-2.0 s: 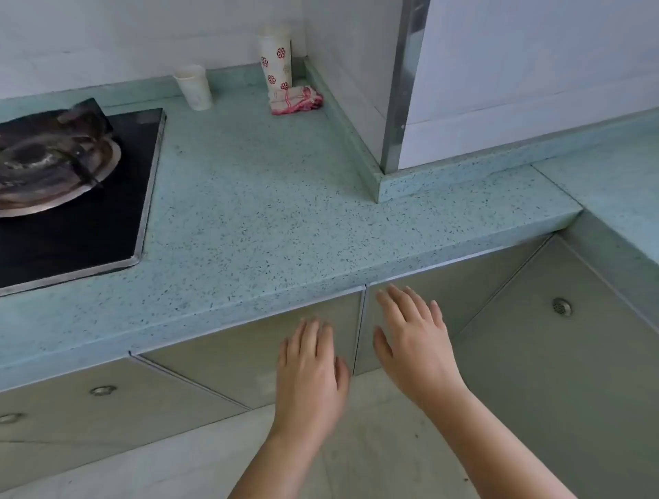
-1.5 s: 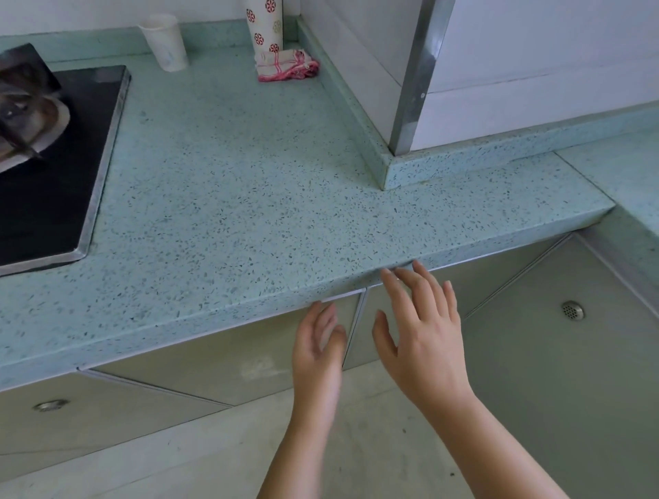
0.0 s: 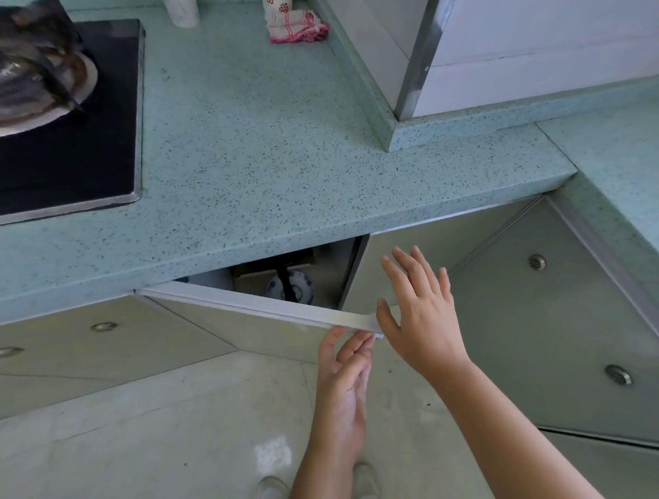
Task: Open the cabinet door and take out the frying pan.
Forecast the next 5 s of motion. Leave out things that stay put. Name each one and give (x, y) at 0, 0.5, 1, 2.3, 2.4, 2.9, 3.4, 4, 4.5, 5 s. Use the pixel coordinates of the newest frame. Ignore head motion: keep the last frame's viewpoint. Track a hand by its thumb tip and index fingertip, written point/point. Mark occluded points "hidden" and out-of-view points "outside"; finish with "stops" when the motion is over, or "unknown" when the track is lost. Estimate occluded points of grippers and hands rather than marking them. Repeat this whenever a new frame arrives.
olive cabinet door with silver edge: (263, 325) (256, 342) (235, 357) (184, 367) stops
left hand: (370, 350)/(352, 322) (353, 453)/(326, 412) outside (241, 439)/(197, 398) (249, 397)/(213, 363) (280, 319)/(258, 305) (279, 288)/(261, 278) (291, 290)/(282, 282) (298, 295)/(285, 281) (299, 297)/(286, 282)
right hand: (384, 300)/(386, 261) (356, 388)/(350, 340) (278, 481)/(264, 419) (283, 403)/(270, 353) (286, 374)/(277, 329) (294, 308)/(291, 286) (286, 281)/(286, 264) (281, 282)/(282, 282) stops

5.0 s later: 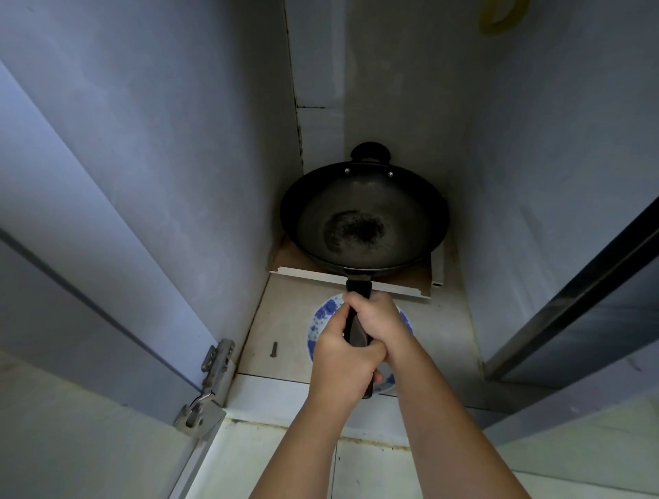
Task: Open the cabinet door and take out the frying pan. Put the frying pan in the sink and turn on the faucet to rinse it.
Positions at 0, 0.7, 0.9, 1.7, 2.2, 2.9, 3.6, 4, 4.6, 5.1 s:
black frying pan: (364, 219) (355, 212) (352, 205) (339, 136) hidden hidden hidden hidden hidden hidden
left hand: (379, 343)/(360, 296) (366, 347)/(346, 295) (371, 351)/(348, 294) outside/(353, 375) unknown
right hand: (343, 292)/(342, 302) (334, 292)/(334, 306) (334, 291)/(335, 306) (299, 351)/(306, 412) unknown

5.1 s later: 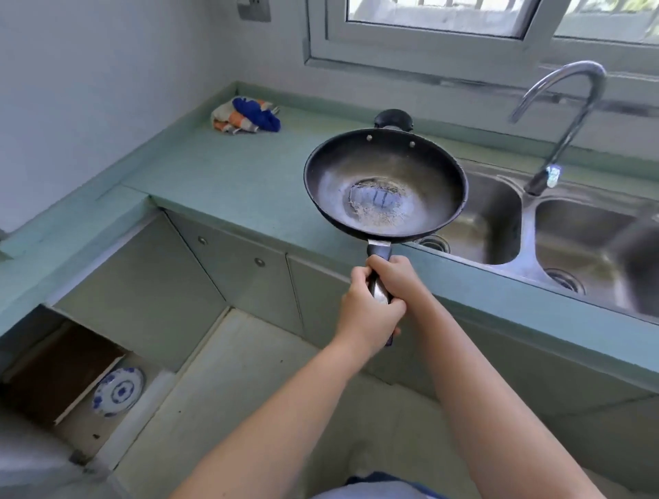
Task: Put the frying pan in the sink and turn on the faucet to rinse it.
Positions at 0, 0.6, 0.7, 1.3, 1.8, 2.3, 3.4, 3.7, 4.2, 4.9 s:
black frying pan: (386, 185) (451, 204) stops
left hand: (399, 299)/(387, 276) (458, 287)/(451, 266) (455, 284)/(450, 264) (445, 284)/(441, 266) (451, 286)/(440, 260) (457, 243)/(443, 234) (536, 201)/(524, 198) (542, 194)/(528, 193) (542, 201)/(528, 199) (507, 219)/(495, 213)
right hand: (369, 264)/(378, 272) (433, 263)/(446, 265) (433, 261)/(444, 263) (430, 261)/(435, 261) (429, 257)/(435, 263) (462, 247)/(471, 245) (549, 200)/(554, 185) (548, 201)/(552, 180) (554, 198)/(555, 186) (530, 230)/(537, 210)

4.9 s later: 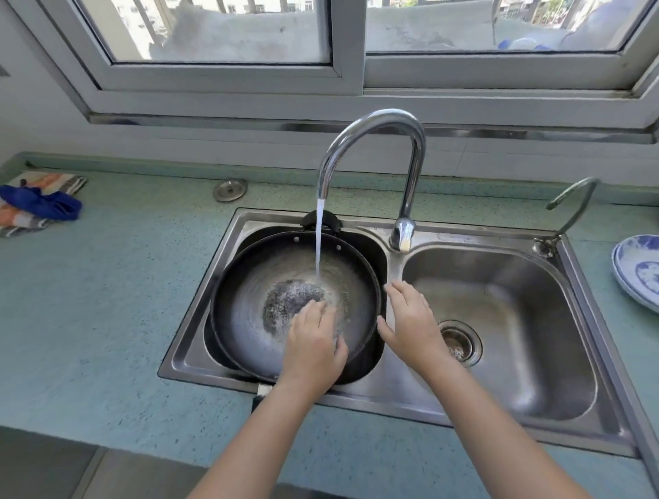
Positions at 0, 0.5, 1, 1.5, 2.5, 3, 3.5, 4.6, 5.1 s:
left hand: (338, 343)/(331, 322) (264, 443)/(259, 403) (253, 493)/(243, 450) outside/(250, 433) (251, 492)/(243, 428) outside/(261, 430) outside/(255, 428) (247, 482)/(229, 464) (225, 485)/(215, 465)
right hand: (383, 329)/(389, 297) (293, 422)/(300, 390) (241, 444)/(254, 452) (242, 435)/(220, 454) (245, 426)/(234, 446) (272, 427)/(260, 451) (261, 424)/(242, 456) (243, 425)/(226, 442) (224, 420)/(212, 431)

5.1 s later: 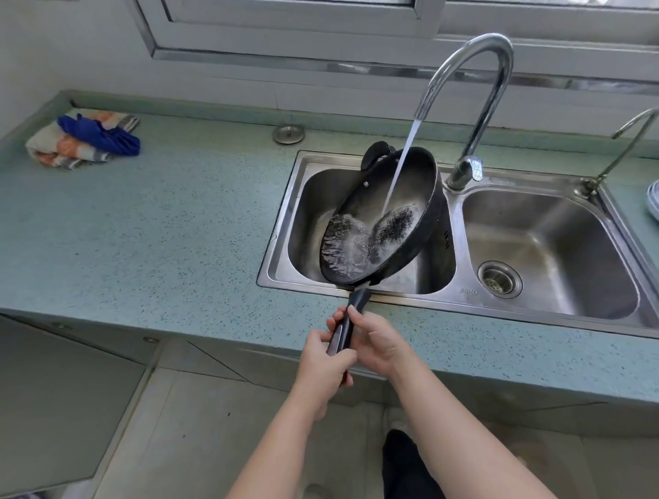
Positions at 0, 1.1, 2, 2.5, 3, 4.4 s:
black frying pan: (381, 218) (383, 206) (383, 215) (391, 201) (394, 197) (408, 188)
left hand: (354, 355)/(340, 342) (356, 348)/(347, 340) (369, 353)/(367, 357) (379, 335)/(379, 338) (379, 330)/(381, 326) (368, 319)/(360, 301)
right hand: (343, 307)/(339, 312) (341, 294)/(344, 303) (353, 305)/(363, 307) (364, 288)/(374, 292) (365, 281)/(376, 285) (362, 278)/(366, 285)

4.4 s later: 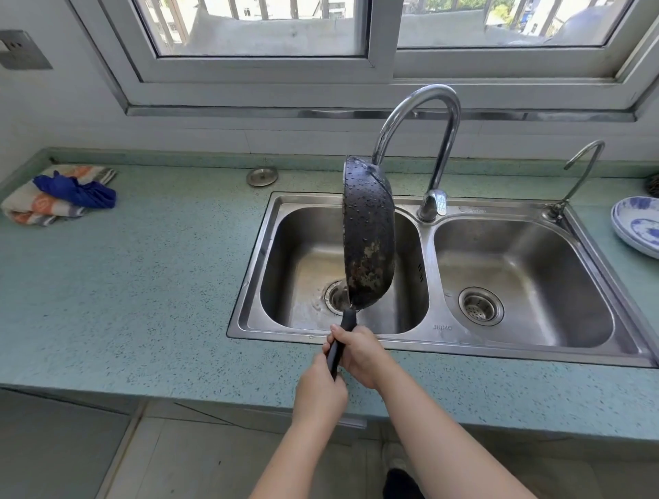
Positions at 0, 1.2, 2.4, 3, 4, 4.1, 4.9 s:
black frying pan: (368, 233) (337, 234) (340, 237) (349, 233) (339, 250) (339, 250) (338, 257)
left hand: (336, 369)/(330, 348) (355, 371)/(350, 371) (347, 377)/(346, 377) (333, 380)/(328, 380) (337, 384)/(336, 381) (342, 383)/(338, 378) (360, 386)/(355, 384)
right hand: (329, 326)/(331, 334) (322, 323)/(337, 320) (325, 328)/(334, 328) (322, 328)/(322, 336) (330, 336)/(310, 349) (332, 335)/(311, 347) (317, 343)/(332, 347)

